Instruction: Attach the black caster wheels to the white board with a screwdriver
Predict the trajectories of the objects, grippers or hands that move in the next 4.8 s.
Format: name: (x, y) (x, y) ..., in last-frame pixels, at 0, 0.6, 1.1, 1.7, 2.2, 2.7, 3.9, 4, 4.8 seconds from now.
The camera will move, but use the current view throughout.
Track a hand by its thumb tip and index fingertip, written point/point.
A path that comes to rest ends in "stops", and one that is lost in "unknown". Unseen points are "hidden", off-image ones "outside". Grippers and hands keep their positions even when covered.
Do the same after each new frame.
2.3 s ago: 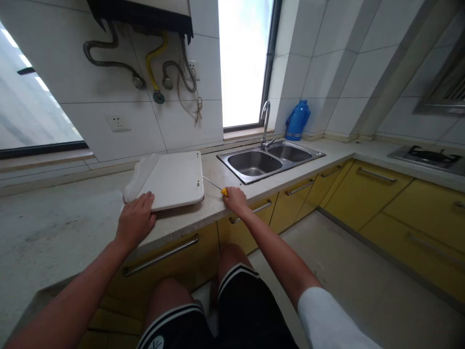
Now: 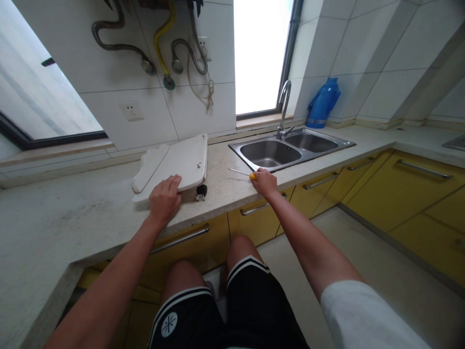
yellow and black screwdriver: (251, 176) (255, 177) (257, 177) (256, 177) (256, 178) (256, 178) (205, 207) stops
right hand: (252, 178)/(254, 178) (253, 178)/(252, 176) (251, 177)/(252, 176) (250, 176)/(252, 176) (250, 176)/(251, 176) (250, 177)/(251, 175) (201, 198)/(206, 202) stops

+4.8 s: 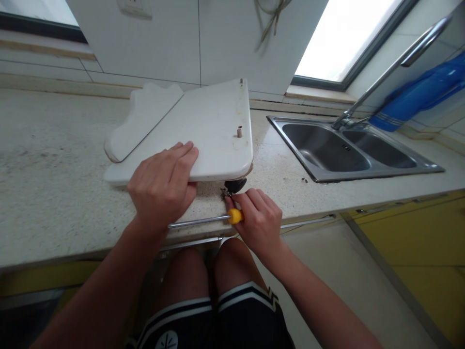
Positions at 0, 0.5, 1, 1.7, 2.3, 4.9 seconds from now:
white board with casters: (190, 132) (187, 130) (188, 128) (182, 118) (156, 67) hidden
yellow and black screwdriver: (233, 216) (257, 192) (282, 177) stops
black caster wheel: (233, 187) (260, 176) (295, 170) (296, 170) (295, 171) (298, 174)
left hand: (187, 174)/(201, 147) (186, 174)/(202, 155) (180, 174)/(202, 151) (173, 158)/(181, 131) (121, 95)/(116, 95) unknown
right hand: (230, 198)/(235, 208) (261, 187)/(259, 189) (288, 183)/(285, 181) (287, 183)/(285, 182) (285, 183)/(284, 182) (283, 183)/(283, 180)

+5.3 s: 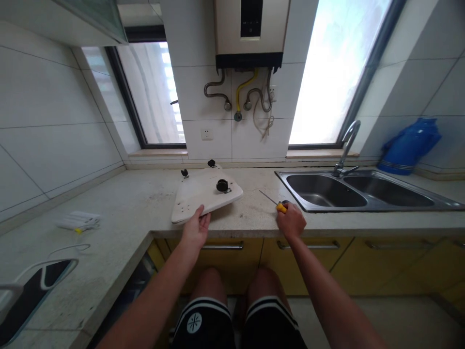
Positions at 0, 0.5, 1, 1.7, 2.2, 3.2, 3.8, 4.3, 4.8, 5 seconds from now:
white board with casters: (204, 191) (219, 192) (224, 194) (226, 194) (228, 193) (214, 196) (210, 189) stops
yellow and black screwdriver: (280, 207) (283, 207) (286, 208) (290, 207) (294, 207) (293, 186) (249, 170) (247, 174) (251, 172) (257, 171)
black caster wheel: (285, 204) (288, 202) (289, 201) (287, 202) (287, 201) (277, 182) (239, 169) (235, 177) (236, 172) (242, 168)
left hand: (198, 204)/(197, 203) (235, 214)/(237, 211) (247, 219)/(255, 213) (194, 195)/(195, 191) (194, 195)/(193, 189) (199, 212)/(180, 196) (220, 169)/(228, 171) (230, 177)/(240, 171) unknown
right hand: (281, 209)/(282, 208) (284, 210)/(284, 208) (285, 209)/(285, 208) (285, 204)/(289, 210) (286, 202)/(290, 209) (280, 182)/(283, 186) (240, 168)/(242, 172) (236, 172)/(240, 179) (241, 168)/(243, 176) (248, 165)/(250, 173)

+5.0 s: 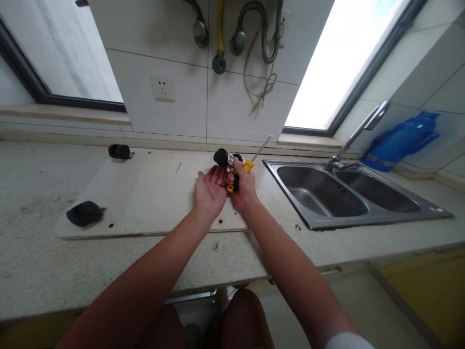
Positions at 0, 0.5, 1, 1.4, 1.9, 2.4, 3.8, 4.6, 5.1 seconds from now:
yellow and black screwdriver: (248, 166) (302, 160) (305, 170) (304, 174) (273, 165) (247, 198) (263, 187) (274, 171) (268, 177)
black caster wheel: (222, 157) (282, 145) (296, 160) (293, 164) (257, 152) (228, 176) (233, 207) (235, 207) (237, 207)
small black screw: hidden hidden hidden hidden hidden hidden hidden (256, 179) (244, 185)
left hand: (200, 171)/(214, 163) (262, 173)/(264, 173) (274, 171)/(277, 182) (276, 161)/(281, 172) (215, 161)/(224, 165) (237, 188)/(234, 177) (240, 214)/(241, 202) (248, 220)/(244, 197) (239, 192)/(241, 183)
right hand: (234, 155)/(236, 167) (297, 140)/(287, 155) (308, 158)/(297, 162) (302, 161)/(295, 167) (259, 155)/(258, 162) (234, 189)/(231, 191) (259, 203)/(265, 198) (255, 177)/(257, 173) (245, 188)/(250, 181)

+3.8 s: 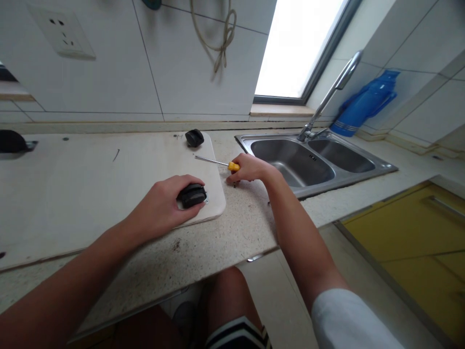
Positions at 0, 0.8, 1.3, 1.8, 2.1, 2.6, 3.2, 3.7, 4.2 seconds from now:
yellow and black screwdriver: (232, 167) (238, 145) (227, 154) (222, 159) (222, 160) (218, 167) (220, 165) (222, 166) (226, 152)
small black screw: hidden (218, 159) (197, 168) (193, 174) (185, 170) (173, 167) (171, 163) (177, 169) (194, 122)
left hand: (203, 203)/(204, 188) (211, 209)/(206, 182) (194, 177)/(196, 166) (192, 177)/(194, 176) (187, 169)/(178, 167) (182, 166)/(174, 164) (177, 164)/(170, 161) (174, 168)/(173, 171) (199, 190)/(185, 160)
right hand: (229, 185)/(236, 178) (215, 156)/(220, 150) (196, 173)/(208, 162) (190, 177)/(203, 168) (197, 169)/(206, 164) (199, 169)/(218, 160) (204, 166)/(220, 158) (212, 167)/(222, 157) (206, 157)/(229, 148)

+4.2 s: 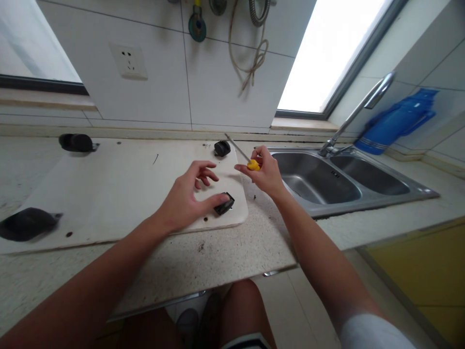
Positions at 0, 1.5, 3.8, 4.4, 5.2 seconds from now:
yellow and black screwdriver: (252, 164) (265, 136) (237, 186) (236, 183) (244, 183)
small black screw: (226, 135) (231, 88) (224, 207) stops
left hand: (228, 197)/(216, 168) (225, 210)/(224, 196) (221, 211)/(228, 194) stops
right hand: (234, 167)/(254, 160) (272, 141)/(278, 139) (228, 160)/(228, 143) (231, 167)/(235, 153) (238, 162)/(249, 145)

